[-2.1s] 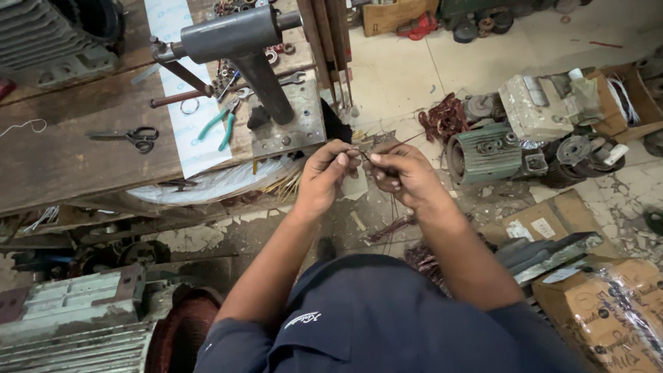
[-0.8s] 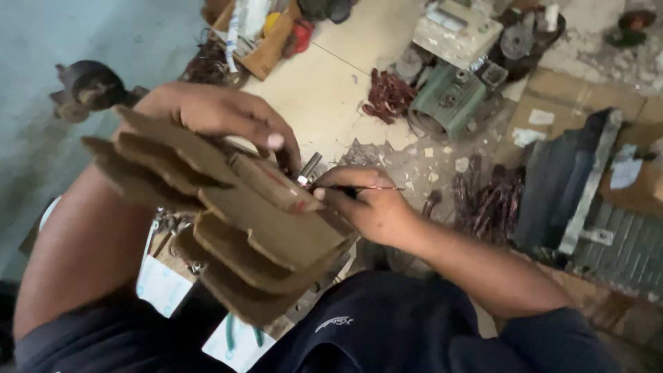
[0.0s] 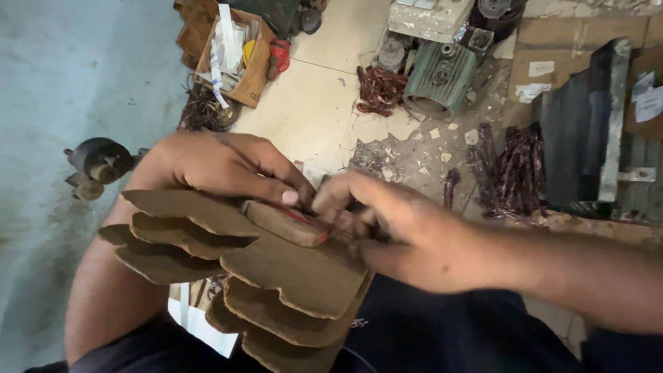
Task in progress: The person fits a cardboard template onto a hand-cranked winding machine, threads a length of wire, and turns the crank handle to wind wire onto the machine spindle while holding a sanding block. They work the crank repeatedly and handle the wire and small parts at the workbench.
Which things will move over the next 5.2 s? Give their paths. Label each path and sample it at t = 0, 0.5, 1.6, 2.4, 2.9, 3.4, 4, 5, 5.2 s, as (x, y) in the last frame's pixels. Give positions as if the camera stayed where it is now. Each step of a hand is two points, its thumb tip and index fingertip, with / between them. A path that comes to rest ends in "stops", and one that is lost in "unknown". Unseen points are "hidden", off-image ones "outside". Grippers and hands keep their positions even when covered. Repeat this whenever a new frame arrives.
brown layered cardboard winding template: (264, 264) (265, 243) (276, 277) (285, 242) (312, 244) (334, 245) stops
thin copper wire: (323, 221) hidden (270, 234) (391, 246) (370, 218) (403, 234) (387, 206) (419, 191) (426, 169)
left hand: (291, 189)/(301, 179) (271, 199)/(296, 189) (248, 242)/(289, 175) (222, 243)/(259, 156) unknown
right hand: (352, 248)/(316, 218) (292, 227)/(254, 204) (309, 264)/(262, 235) (428, 276)/(409, 279) (389, 231)/(383, 219) (386, 216)/(381, 210) (394, 211)/(388, 207) (404, 282)/(390, 271) (339, 308)/(311, 303)

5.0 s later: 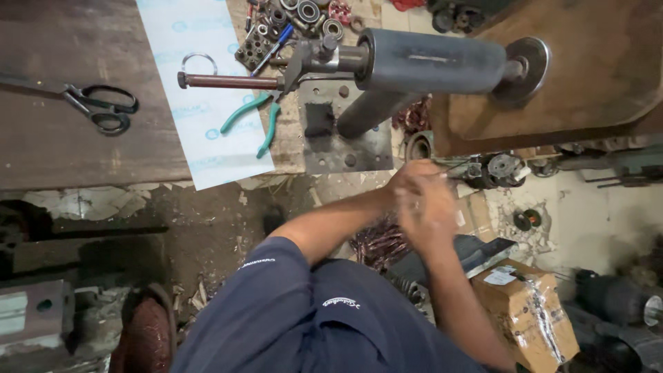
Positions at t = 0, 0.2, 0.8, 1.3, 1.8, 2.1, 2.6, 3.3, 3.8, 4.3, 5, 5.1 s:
brown layered cardboard winding template: (554, 78) (554, 78) (554, 78) (554, 78) (554, 78) (554, 78) (554, 78) (554, 78) (554, 78) (554, 78) (510, 74) (500, 71)
metal crank handle: (271, 81) (271, 81) (271, 81) (271, 81) (271, 81) (271, 81) (271, 81) (271, 81) (271, 81) (271, 81) (224, 27) (213, 22)
thin copper wire: (448, 169) (451, 167) (428, 164) (408, 162) (407, 190) (413, 198) (411, 206) (426, 177) (428, 186) (458, 197) (446, 213) (440, 224)
black sanding block: (318, 119) (315, 115) (419, 188) (440, 188) (447, 174) (439, 183) (443, 176) (439, 146) (446, 141) (484, 144) (445, 164) (442, 166)
left hand: (441, 188)/(448, 180) (451, 174)/(451, 170) (434, 172)/(442, 165) (412, 170)/(412, 172) (414, 177)/(414, 169) (420, 187)/(419, 189) (420, 185)/(419, 188) (430, 189)/(430, 189) (427, 218)/(427, 216) (427, 225)/(428, 221) (242, 42)/outside (229, 25)/(211, 10)
right hand: (400, 191)/(410, 174) (327, 148)/(318, 117) (438, 183)/(431, 168) (442, 170)/(437, 166) (437, 203)/(442, 185) (442, 188)/(447, 177) (449, 182)/(450, 168) (462, 133)/(452, 118) (471, 130)/(460, 121) (511, 132)/(511, 127) (461, 160)/(461, 160) (459, 164)/(459, 160)

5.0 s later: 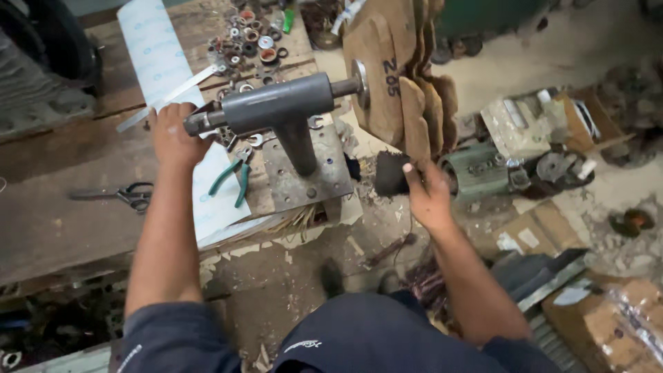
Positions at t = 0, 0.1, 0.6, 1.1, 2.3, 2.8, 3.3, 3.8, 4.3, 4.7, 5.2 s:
brown layered cardboard winding template: (402, 83) (402, 83) (399, 102) (398, 68) hidden hidden (380, 56) (395, 88) (437, 85) (397, 86) (406, 62)
metal crank handle: (195, 124) (191, 124) (202, 150) (111, 122) hidden hidden (169, 127) (200, 135) (144, 155) (184, 112) (136, 78)
thin copper wire: (411, 220) (410, 232) (392, 193) (388, 184) hidden hidden hidden (393, 182) (392, 206) (389, 199) (391, 198)
black sanding block: (392, 174) (391, 176) (388, 226) (393, 250) hidden hidden (381, 227) (390, 223) (391, 249) (384, 238) (389, 237)
left hand: (217, 130)/(194, 109) (208, 122)/(194, 117) (211, 170)/(202, 174) (66, 122)/(60, 138) unknown
right hand: (408, 166)/(410, 167) (407, 170)/(410, 167) (398, 214)/(397, 207) (403, 237)/(402, 230) (362, 194)/(362, 177) (364, 185)/(364, 171) (390, 213)/(387, 199) (397, 209)/(397, 201) (400, 237)/(400, 229) (394, 228)/(394, 220) (399, 227)/(399, 220)

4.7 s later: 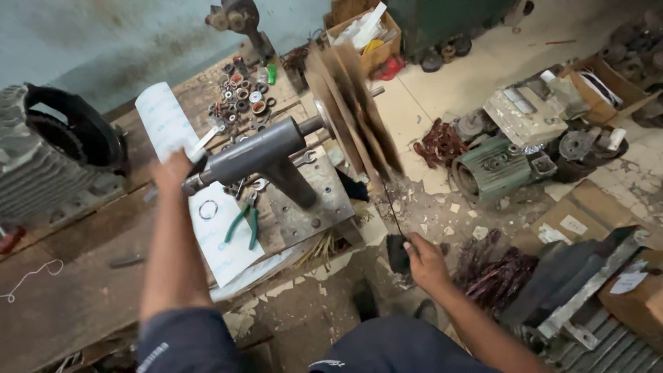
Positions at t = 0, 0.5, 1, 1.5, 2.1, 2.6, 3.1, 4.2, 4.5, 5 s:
brown layered cardboard winding template: (352, 114) (336, 95) (357, 113) (358, 76) (356, 96) (366, 114) (360, 76) (352, 77) (362, 75) (348, 87)
metal crank handle: (192, 174) (142, 157) (206, 229) (205, 177) (173, 132) (197, 220) (218, 183) (154, 154) (210, 173) (166, 132)
thin copper wire: (395, 214) (397, 212) (403, 213) (396, 180) (403, 198) (408, 199) (399, 174) (407, 186) (401, 173) (404, 189)
black sanding block: (398, 254) (403, 252) (403, 243) (401, 239) (404, 232) (403, 233) (402, 232) (411, 235) (405, 230) (404, 222)
left hand: (203, 152)/(189, 142) (111, 142)/(90, 144) (194, 248)/(187, 254) (227, 190)/(203, 170) (157, 132)/(127, 107) (172, 236)/(162, 249) (234, 204)/(211, 193) (111, 155)/(96, 155) (228, 187)/(208, 177) (139, 123)/(106, 102)
right hand: (406, 242)/(405, 234) (410, 240)/(409, 233) (409, 230)/(409, 224) (405, 223)/(406, 217) (411, 218)/(410, 212) (412, 221)/(412, 214) (410, 219)/(411, 213) (415, 221)/(415, 216) (412, 217)/(412, 211) (412, 211)/(413, 207)

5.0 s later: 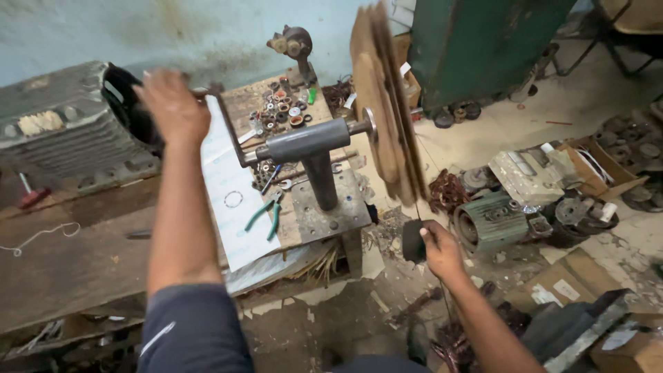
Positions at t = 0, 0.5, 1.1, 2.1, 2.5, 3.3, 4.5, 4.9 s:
brown layered cardboard winding template: (386, 109) (402, 117) (392, 120) (384, 106) (390, 118) (401, 127) (388, 117) (389, 118)
metal crank handle: (226, 116) (232, 181) (250, 202) (221, 117) (254, 197) (232, 185) (255, 193) (232, 124)
thin copper wire: (417, 209) (419, 206) (421, 218) (420, 210) (417, 217) (419, 213) (418, 223) (417, 218)
black sanding block: (413, 240) (415, 247) (416, 248) (417, 250) (412, 245) (414, 250) stops
left hand: (206, 104)/(187, 81) (205, 187)/(196, 197) (244, 227)/(234, 229) (195, 106)/(176, 92) (254, 225)/(241, 223) (209, 190)/(199, 201) (258, 221)/(243, 220) (211, 112)/(203, 99)
right hand: (423, 231)/(424, 228) (425, 237)/(424, 235) (425, 238)/(426, 234) (425, 239)/(425, 235) (423, 235)/(423, 231) (424, 240)/(424, 236) stops

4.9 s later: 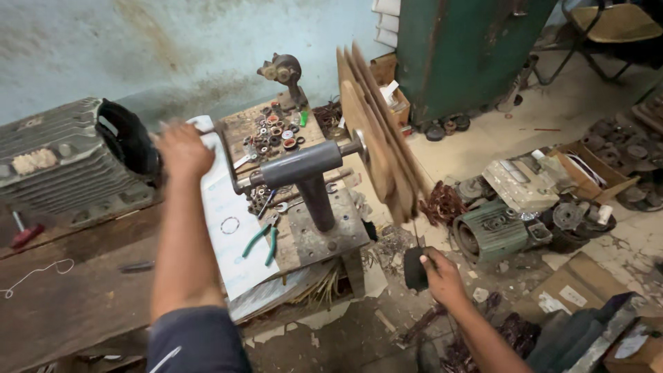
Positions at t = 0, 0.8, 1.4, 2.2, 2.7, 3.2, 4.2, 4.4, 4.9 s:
brown layered cardboard winding template: (380, 137) (388, 122) (387, 145) (385, 125) (385, 142) (382, 119) (381, 127) (391, 151) (383, 139)
metal crank handle: (226, 151) (240, 188) (237, 169) (252, 204) (233, 162) (213, 163) (250, 206) (232, 220) (251, 227)
thin copper wire: (415, 233) (415, 214) (418, 231) (414, 212) (418, 231) (414, 212) (412, 219) (421, 239) (421, 245)
left hand: (205, 141)/(196, 129) (248, 192)/(233, 181) (225, 152)/(211, 138) (258, 230)/(242, 216) (222, 157)/(204, 130) (181, 162)/(169, 161) (260, 232)/(242, 219) (210, 236)/(199, 242) (251, 253)/(236, 251)

